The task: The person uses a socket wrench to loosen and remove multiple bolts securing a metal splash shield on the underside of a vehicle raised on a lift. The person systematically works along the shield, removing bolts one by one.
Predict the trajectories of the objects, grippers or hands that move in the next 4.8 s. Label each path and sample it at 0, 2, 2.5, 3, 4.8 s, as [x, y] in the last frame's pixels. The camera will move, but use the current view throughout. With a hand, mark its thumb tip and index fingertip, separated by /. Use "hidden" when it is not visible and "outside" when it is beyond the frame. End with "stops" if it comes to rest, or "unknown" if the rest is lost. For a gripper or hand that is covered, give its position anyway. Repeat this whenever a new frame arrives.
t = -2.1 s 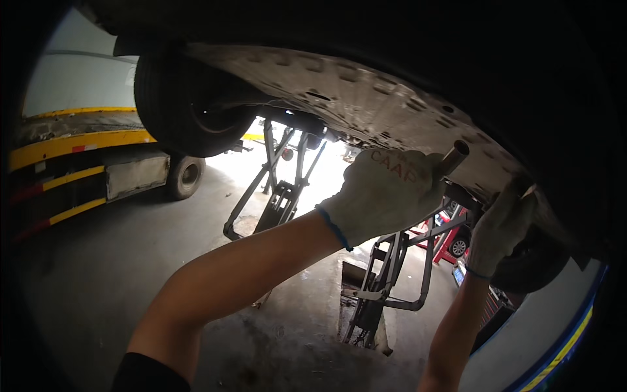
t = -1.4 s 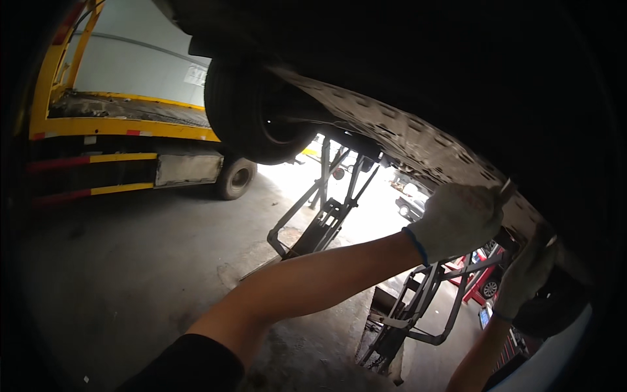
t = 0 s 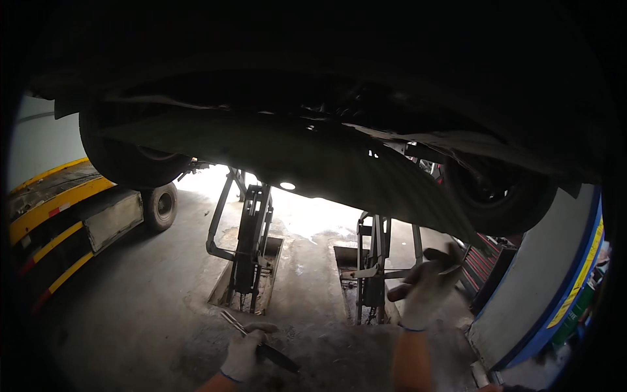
socket driver with black handle: [257, 343] [386, 112] [398, 106] [412, 98] [420, 86]
red-handled screwdriver: [423, 282] [370, 142] [367, 141] [370, 142] [383, 139]
ribbed metal splash shield: [304, 157] [330, 88] [311, 81] [323, 85] [305, 63]
left hand: [260, 331]/[272, 328] [437, 95]/[409, 71] unknown
right hand: [439, 259]/[442, 247] [385, 127]/[376, 126] [380, 126]/[370, 127] [381, 126]/[372, 126] [389, 125]/[381, 122]

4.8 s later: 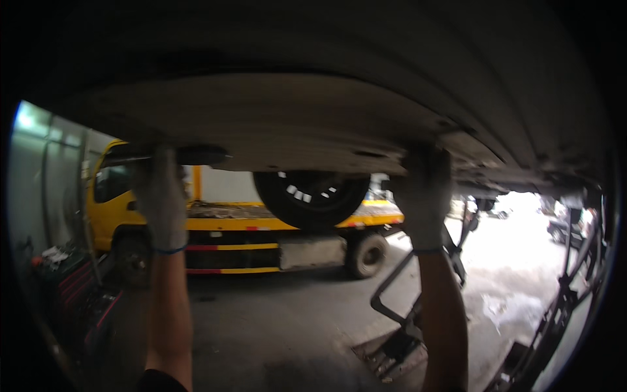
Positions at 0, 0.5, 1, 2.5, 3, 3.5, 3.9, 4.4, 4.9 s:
socket driver with black handle: [174, 155] [144, 160] [112, 126] [334, 157] [343, 191] [331, 349] [337, 378] [335, 386] outside
red-handled screwdriver: [416, 178] [423, 187] [421, 187] [418, 172] [419, 193] [361, 371] [354, 385] [352, 391] outside
ribbed metal splash shield: [299, 127] [305, 129] [311, 129] [328, 126] [326, 142] [294, 164] stops
left hand: [165, 146]/[162, 151] [166, 133]/[155, 119] [133, 108]/[131, 111] [338, 169]/[356, 156] [361, 204]/[364, 186] [325, 327]/[330, 345] [337, 359]/[352, 362] [336, 369]/[344, 376] [354, 391]/outside
right hand: [411, 155]/[411, 154] [423, 152]/[419, 152] [422, 151]/[419, 148] [400, 155]/[412, 146] [402, 175]/[413, 178] [356, 364]/[349, 365] [351, 386]/[363, 379] [349, 390]/[354, 384] outside/[364, 391]

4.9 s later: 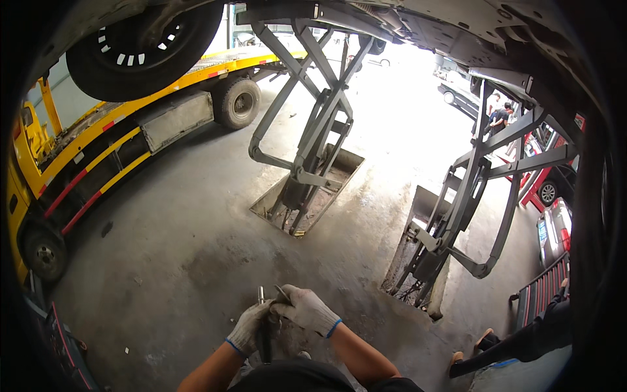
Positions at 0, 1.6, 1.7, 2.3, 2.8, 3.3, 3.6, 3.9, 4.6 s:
socket driver with black handle: [264, 323] [203, 277] [203, 275] [198, 271] [183, 265] hidden hidden hidden hidden
red-handled screwdriver: [289, 301] [258, 293] [259, 294] [259, 291] [255, 282] [295, 228] [340, 138] [357, 38] outside
small bolt with washer: hidden hidden hidden hidden hidden [250, 93] outside hidden hidden
left hand: [269, 302]/[274, 305] [192, 241]/[215, 237] [193, 241]/[215, 237] [196, 239]/[214, 238] [155, 210]/[210, 201] unknown
right hand: [276, 307]/[280, 299] [284, 322]/[269, 303] [283, 323]/[268, 304] [284, 318]/[281, 290] [267, 317]/[271, 281] [296, 292]/[316, 239] [325, 265]/[363, 179] [287, 247]/[391, 102] [239, 135]/outside

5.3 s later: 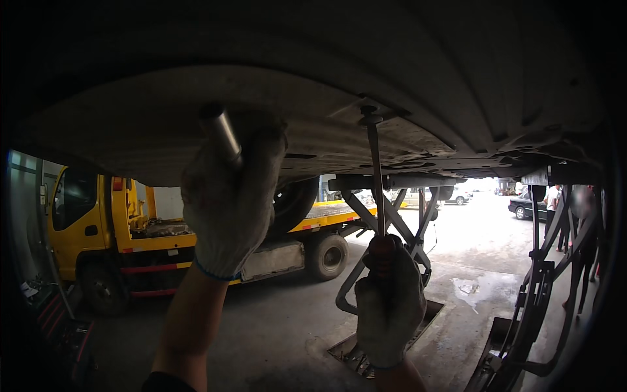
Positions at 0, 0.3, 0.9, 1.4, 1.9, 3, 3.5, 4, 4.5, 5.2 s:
socket driver with black handle: [238, 162] [239, 164] [236, 164] [234, 167] [233, 164] [287, 142] [309, 150] [332, 190] [337, 187] [233, 158]
red-handled screwdriver: [380, 223] [378, 222] [373, 226] [381, 227] [384, 226] [368, 226] [369, 219] [355, 221] [357, 222] [367, 207]
ribbed metal splash shield: [260, 125] [260, 126] [259, 127] [258, 127] [257, 127] [249, 133] [252, 135] [249, 140] [248, 138] [263, 134]
small bolt with washer: [369, 117] [368, 117] [365, 114] [366, 115] [366, 116] [366, 103] [371, 102] hidden hidden [361, 99]
left hand: [267, 151]/[279, 123] [271, 151]/[280, 125] [273, 151]/[270, 136] [271, 154]/[277, 129] [273, 149]/[251, 152] [318, 134]/[309, 135] [321, 143]/[319, 129] [362, 190]/[364, 180] [362, 182]/[360, 176] [245, 167]/[257, 146]
right hand: [371, 278]/[388, 240] [367, 276]/[386, 237] [351, 284]/[374, 244] [358, 284]/[399, 241] [364, 281]/[411, 243] [344, 291]/[394, 244] [343, 276]/[383, 229] [357, 263]/[339, 225] [348, 259]/[337, 229] [359, 242]/[352, 234]

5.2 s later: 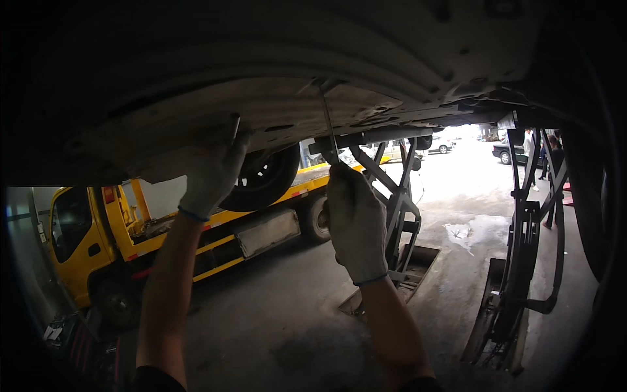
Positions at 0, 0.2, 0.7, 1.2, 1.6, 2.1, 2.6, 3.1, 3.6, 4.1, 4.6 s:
socket driver with black handle: [231, 140] [234, 141] [228, 142] [232, 137] [233, 141] [221, 146] [219, 146] [222, 141] [218, 143] [219, 142] [221, 152]
red-handled screwdriver: [335, 157] [330, 165] [331, 164] [330, 159] [339, 161] [333, 170] [329, 168] [335, 160] [347, 156] [340, 159] [330, 177]
small bolt with washer: [319, 83] [322, 88] [320, 87] [320, 81] [322, 84] [325, 92] [324, 89] [326, 83] [324, 84] [323, 83] [324, 98]
left hand: [242, 145]/[248, 128] [239, 144]/[246, 130] [242, 136]/[250, 123] [240, 139]/[250, 124] [241, 140]/[250, 127] [236, 148]/[238, 135] [234, 142]/[236, 130] [231, 142]/[236, 127] [234, 141]/[237, 128] [235, 138]/[237, 125] [241, 149]/[239, 144]
right hand: [333, 180]/[329, 178] [334, 178]/[309, 192] [336, 181]/[318, 185] [335, 170]/[313, 188] [337, 173]/[324, 184] [330, 183]/[314, 191] [333, 178]/[308, 187] [331, 173]/[315, 180] [340, 173]/[343, 173] [336, 173]/[329, 181] [330, 189]/[312, 195]

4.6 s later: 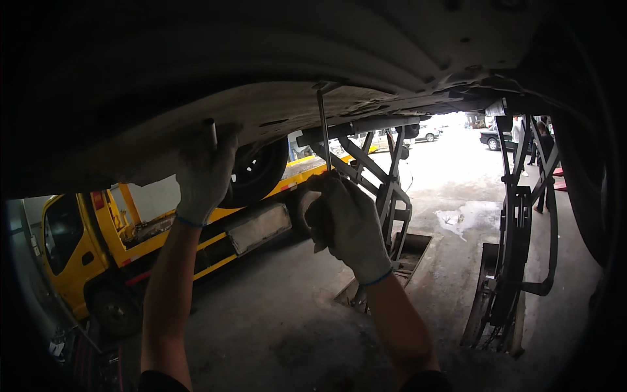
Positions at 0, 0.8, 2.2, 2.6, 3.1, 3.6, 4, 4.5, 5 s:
socket driver with black handle: [213, 147] [282, 121] [297, 105] [297, 105] [298, 102] [297, 121] [255, 143] [234, 150] [270, 372]
red-handled screwdriver: [328, 167] [330, 157] [324, 152] [324, 150] [331, 145] [332, 170] [362, 181] [319, 182] [362, 368]
ribbed metal splash shield: [240, 116] [229, 118] [226, 114] [229, 112] [227, 113] [232, 123] [232, 122] [226, 126] [161, 189]
left hand: [233, 143]/[230, 138] [292, 119]/[301, 97] [324, 106]/[315, 117] [321, 103]/[315, 111] [311, 109]/[307, 110] [313, 127]/[327, 107] [277, 130]/[268, 132] [257, 141]/[248, 137] [260, 353]/[271, 347]
right hand: [329, 179]/[310, 186] [333, 170]/[319, 175] [322, 169]/[310, 182] [330, 165]/[304, 167] [326, 166]/[330, 160] [332, 185]/[313, 193] [334, 199]/[336, 193] [314, 176]/[313, 163] [361, 364]/[355, 362]

